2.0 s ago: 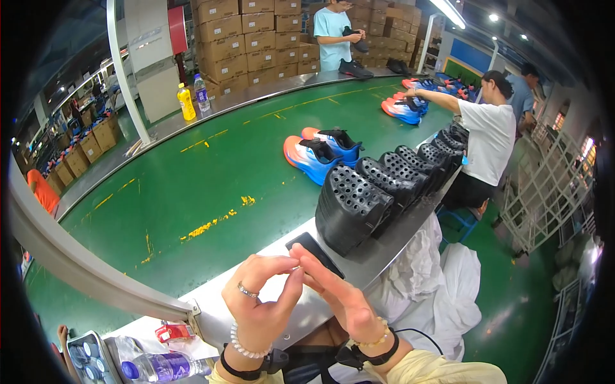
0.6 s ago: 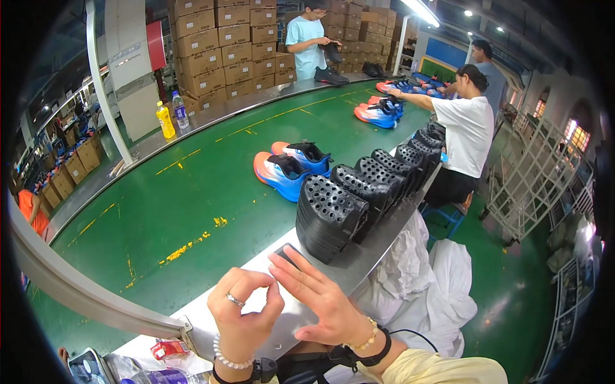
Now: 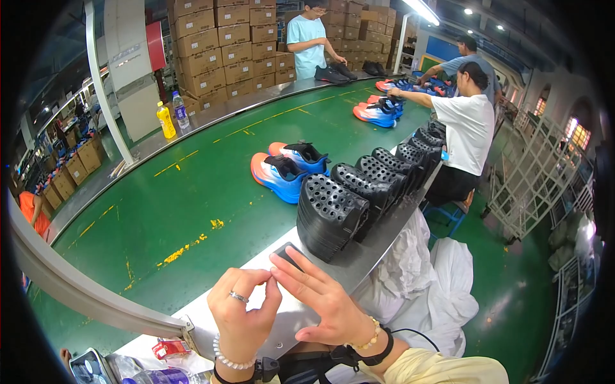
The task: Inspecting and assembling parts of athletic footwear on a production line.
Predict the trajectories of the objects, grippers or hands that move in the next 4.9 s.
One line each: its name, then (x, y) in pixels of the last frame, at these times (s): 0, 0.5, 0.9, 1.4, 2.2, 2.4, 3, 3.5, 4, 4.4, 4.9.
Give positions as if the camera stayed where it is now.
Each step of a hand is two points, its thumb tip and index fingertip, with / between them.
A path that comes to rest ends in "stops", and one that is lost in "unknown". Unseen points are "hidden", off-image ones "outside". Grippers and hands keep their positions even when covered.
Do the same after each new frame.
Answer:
left hand: (267, 280)/(265, 278) (266, 277)/(265, 275) (273, 272)/(272, 270) (275, 269)/(274, 268) (278, 265)/(276, 262) (278, 268)/(275, 266) (282, 268)/(281, 265) (296, 262)/(294, 258) (298, 258)/(299, 254) (308, 257)/(310, 254) (315, 261)/(317, 256)

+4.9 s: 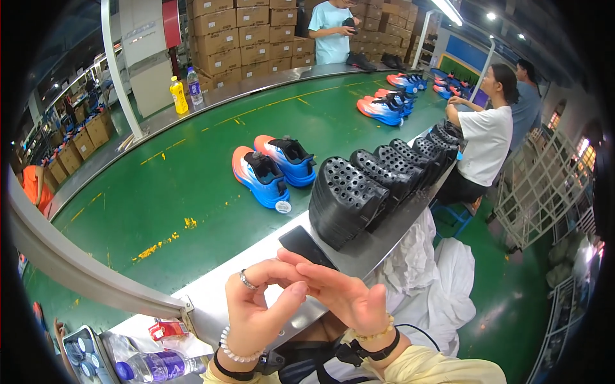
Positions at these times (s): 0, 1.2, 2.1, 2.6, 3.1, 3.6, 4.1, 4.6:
left hand: (294, 283)/(297, 278) (313, 277)/(310, 273) (324, 272)/(329, 264) (315, 269)/(317, 262) (323, 263)/(320, 258) (335, 261)/(332, 253) (331, 263)/(336, 255) (338, 255)/(334, 247)
right hand: (393, 285)/(285, 262) (415, 288)/(301, 246) (343, 327)/(322, 227) (327, 319)/(311, 229) (408, 274)/(309, 224) unknown

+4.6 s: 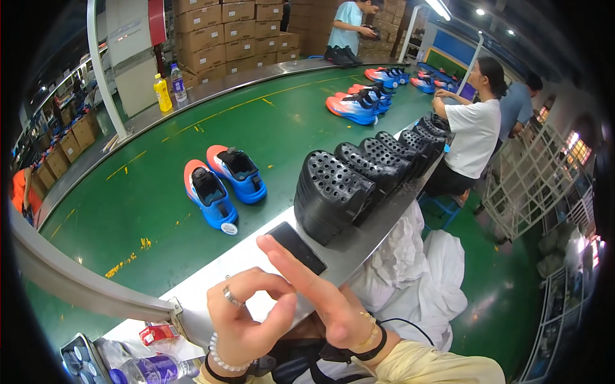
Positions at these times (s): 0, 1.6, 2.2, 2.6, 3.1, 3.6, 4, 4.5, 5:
left hand: (288, 294)/(281, 287) (293, 280)/(286, 270) (300, 284)/(297, 278) (289, 279)/(290, 273) (303, 278)/(305, 273) (308, 278)/(311, 270) (312, 276)/(305, 269) (292, 276)/(291, 268) (289, 279)/(290, 272)
right hand: (344, 341)/(265, 248) (386, 295)/(269, 243) (402, 298)/(272, 243) (309, 330)/(278, 239) (375, 301)/(283, 223) (412, 277)/(285, 227) (393, 304)/(283, 233) (297, 329)/(284, 235) (301, 333)/(284, 238)

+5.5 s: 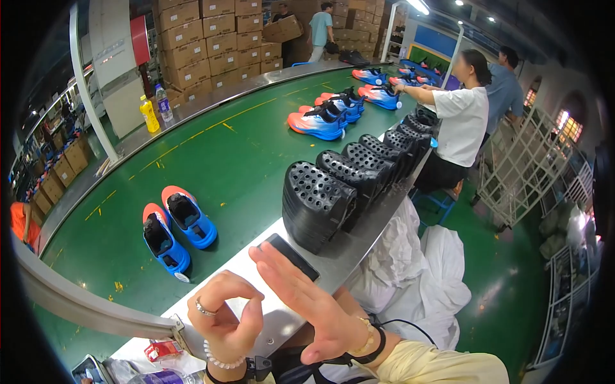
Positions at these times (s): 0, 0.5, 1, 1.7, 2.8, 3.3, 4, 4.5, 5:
left hand: (261, 303)/(254, 293) (273, 302)/(264, 296) (273, 305)/(264, 301) (254, 312)/(252, 309) (257, 315)/(257, 314) (246, 316)/(241, 313) (269, 320)/(257, 317) (267, 332)/(256, 324) (254, 336)/(243, 324)
right hand: (301, 367)/(259, 260) (368, 319)/(241, 266) (323, 355)/(244, 265) (267, 359)/(240, 278) (258, 362)/(240, 278) (316, 351)/(237, 274) (367, 333)/(231, 284) (376, 338)/(224, 303) (321, 375)/(215, 308)

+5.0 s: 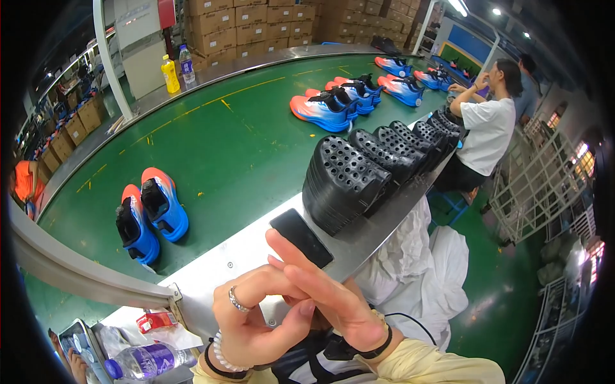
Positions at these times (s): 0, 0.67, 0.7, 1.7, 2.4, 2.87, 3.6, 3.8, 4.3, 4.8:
left hand: (308, 302)/(300, 286) (283, 307)/(276, 274) (283, 307)/(277, 274) (271, 298)/(268, 287) (263, 299)/(256, 292) (250, 286)/(241, 282) (252, 298)/(244, 296) (244, 296)/(238, 295) (237, 291)/(231, 286) (238, 307)/(226, 298)
right hand: (400, 341)/(270, 265) (316, 367)/(258, 265) (320, 368)/(257, 266) (336, 364)/(248, 257) (278, 369)/(241, 260) (263, 362)/(235, 255) (349, 338)/(228, 257) (276, 368)/(231, 256) (256, 359)/(227, 252) (346, 333)/(206, 272)

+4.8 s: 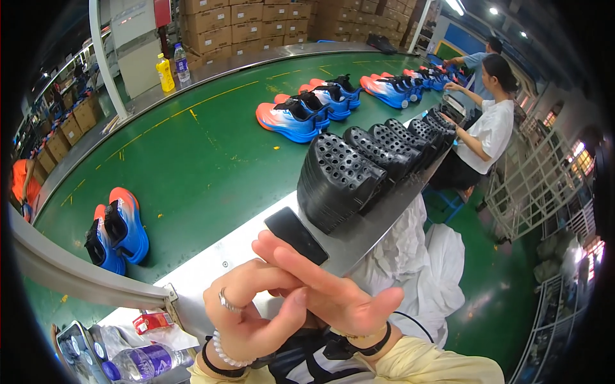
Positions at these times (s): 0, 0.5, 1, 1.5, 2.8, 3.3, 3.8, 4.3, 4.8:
left hand: (302, 289)/(292, 278) (292, 299)/(286, 296) (269, 308)/(260, 306) (249, 310)/(250, 312) (231, 332)/(225, 330) (245, 351)/(239, 354) (225, 344)/(222, 344) (208, 333)/(205, 331) (226, 353)/(199, 347)
right hand: (436, 288)/(267, 248) (404, 338)/(262, 245) (364, 375)/(244, 259) outside/(233, 266) (368, 293)/(284, 324) (365, 291)/(297, 338) (359, 295)/(269, 335) (362, 310)/(227, 275) outside/(182, 302)

